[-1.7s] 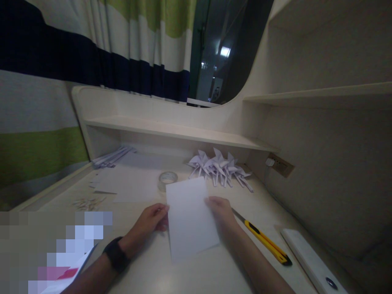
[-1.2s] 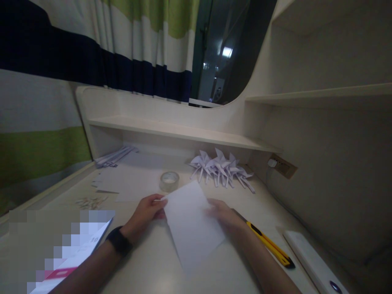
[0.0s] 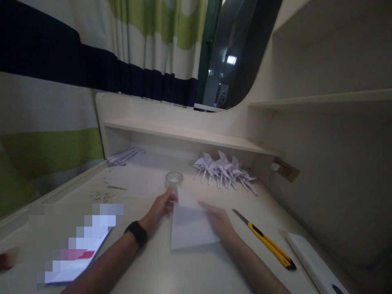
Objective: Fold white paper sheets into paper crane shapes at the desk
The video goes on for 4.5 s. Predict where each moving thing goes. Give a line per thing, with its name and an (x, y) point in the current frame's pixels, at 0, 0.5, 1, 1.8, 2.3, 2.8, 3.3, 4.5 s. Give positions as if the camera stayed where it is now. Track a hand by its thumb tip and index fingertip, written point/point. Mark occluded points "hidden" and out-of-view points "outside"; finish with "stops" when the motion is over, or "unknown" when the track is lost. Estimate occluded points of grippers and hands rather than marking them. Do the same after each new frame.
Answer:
white paper sheet: (191, 225) (185, 228) (194, 238) (197, 242) (198, 243) (200, 242) (201, 242) (203, 230)
left hand: (174, 189)/(176, 200) (183, 203)/(180, 206) (189, 217)/(188, 209) (190, 218)/(194, 209) (190, 219)/(194, 210) (190, 220)/(196, 211) (191, 221)/(196, 212) (191, 216)/(193, 207)
right hand: (205, 213)/(199, 204) (202, 219)/(200, 197) (196, 207)/(200, 198) (199, 205)/(206, 202) (203, 202)/(208, 199) (204, 202)/(210, 198) (205, 201)/(210, 197) (203, 186)/(207, 188)

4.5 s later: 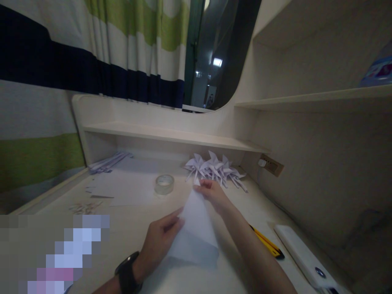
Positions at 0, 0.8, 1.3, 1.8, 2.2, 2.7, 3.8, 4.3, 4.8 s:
white paper sheet: (195, 231) (194, 209) (195, 214) (189, 214) (193, 212) (189, 213) (192, 209) (197, 211) (198, 213)
left hand: (182, 218)/(184, 209) (191, 184)/(196, 175) (195, 188)/(196, 175) (191, 184)/(193, 176) (195, 187)/(194, 171) (189, 180)/(190, 171) (191, 185)/(197, 175) (194, 188)/(199, 178) (194, 189)/(200, 180)
right hand: (193, 187)/(197, 189) (198, 173)/(198, 176) (198, 172)/(198, 176) (192, 178)/(197, 180) (196, 170)/(198, 177) (195, 173)/(193, 181) (200, 171)/(200, 173) (204, 172)/(206, 173) (206, 171)/(206, 173)

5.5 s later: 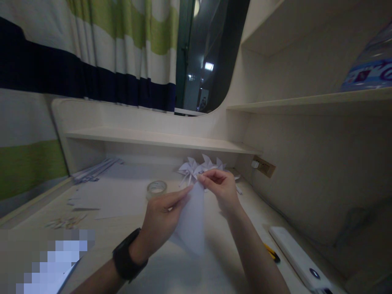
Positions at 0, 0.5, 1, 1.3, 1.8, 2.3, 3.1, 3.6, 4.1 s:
white paper sheet: (190, 225) (192, 227) (190, 225) (189, 223) (186, 225) (184, 223) (179, 212) (176, 210) (176, 209)
left hand: (187, 198)/(193, 187) (188, 199)/(193, 188) (188, 196)/(192, 189) (188, 196)/(192, 191) (187, 194)/(190, 190) (184, 190)/(187, 186) (178, 184)/(177, 181) (173, 178)/(172, 176) (176, 180)/(176, 182)
right hand: (199, 177)/(200, 180) (200, 176)/(200, 178) (196, 179)/(197, 181) (198, 178)/(198, 181) (192, 183)/(194, 189) (189, 184)/(192, 194) (185, 189)/(189, 198) stops

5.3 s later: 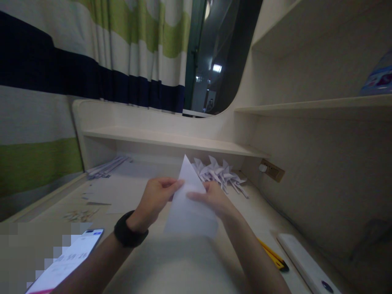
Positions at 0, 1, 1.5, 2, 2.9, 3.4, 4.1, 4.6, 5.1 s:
white paper sheet: (190, 206) (193, 235) (188, 214) (183, 205) (178, 199) (176, 219) (165, 213) (190, 242) (187, 261)
left hand: (186, 181)/(186, 187) (196, 200)/(189, 210) (188, 186)/(185, 192) (180, 180)/(178, 186) (173, 174)/(172, 180) (172, 174)/(172, 183) (157, 171)/(156, 177) (160, 186)/(160, 189) (182, 237)/(175, 243)
right hand: (187, 195)/(190, 196) (202, 177)/(198, 183) (195, 182)/(198, 194) (191, 187)/(194, 197) (190, 189)/(196, 199) (186, 202)/(196, 212) (212, 210)/(210, 218) (200, 218)/(203, 223) (192, 235)/(191, 235)

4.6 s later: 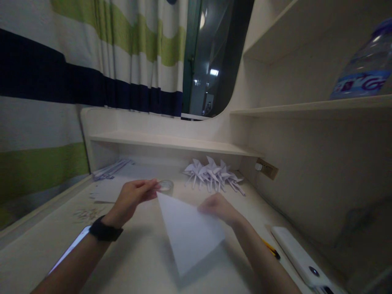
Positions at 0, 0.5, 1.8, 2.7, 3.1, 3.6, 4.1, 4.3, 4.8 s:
white paper sheet: (189, 232) (187, 251) (195, 255) (201, 255) (198, 258) (188, 256) (186, 239) (187, 239) (200, 247)
left hand: (161, 183)/(162, 186) (182, 230)/(176, 235) (171, 237)/(170, 243) (178, 230)/(178, 238) (175, 232)/(173, 240) (164, 227)/(156, 234) (163, 220)/(159, 227) (162, 222)/(158, 231) (155, 220)/(149, 230)
right hand: (197, 211)/(201, 216) (191, 228)/(190, 228) (188, 238)/(187, 236) (188, 236)/(185, 234) (184, 236)/(182, 236) (218, 235)/(217, 239) (193, 221)/(190, 212) (193, 223)/(198, 226) (202, 229)/(206, 231)

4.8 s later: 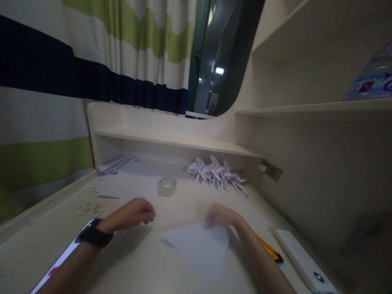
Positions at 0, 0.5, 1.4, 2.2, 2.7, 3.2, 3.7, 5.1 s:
white paper sheet: (202, 247) (187, 241) (190, 216) (191, 222) (193, 226) (195, 232) (185, 222) (174, 231)
left hand: (158, 217)/(152, 227) (182, 227)/(170, 232) (174, 203)/(173, 207) (177, 215)/(175, 218) (177, 216)/(176, 218) (172, 214)/(174, 213) (178, 204)/(181, 210) (179, 216)/(178, 222)
right hand: (204, 229)/(208, 230) (204, 213)/(206, 215) (197, 213)/(197, 217) (201, 217)/(198, 216) (201, 221)/(197, 216) (204, 219)/(199, 215) (201, 218)/(196, 212) (187, 233)/(183, 231)

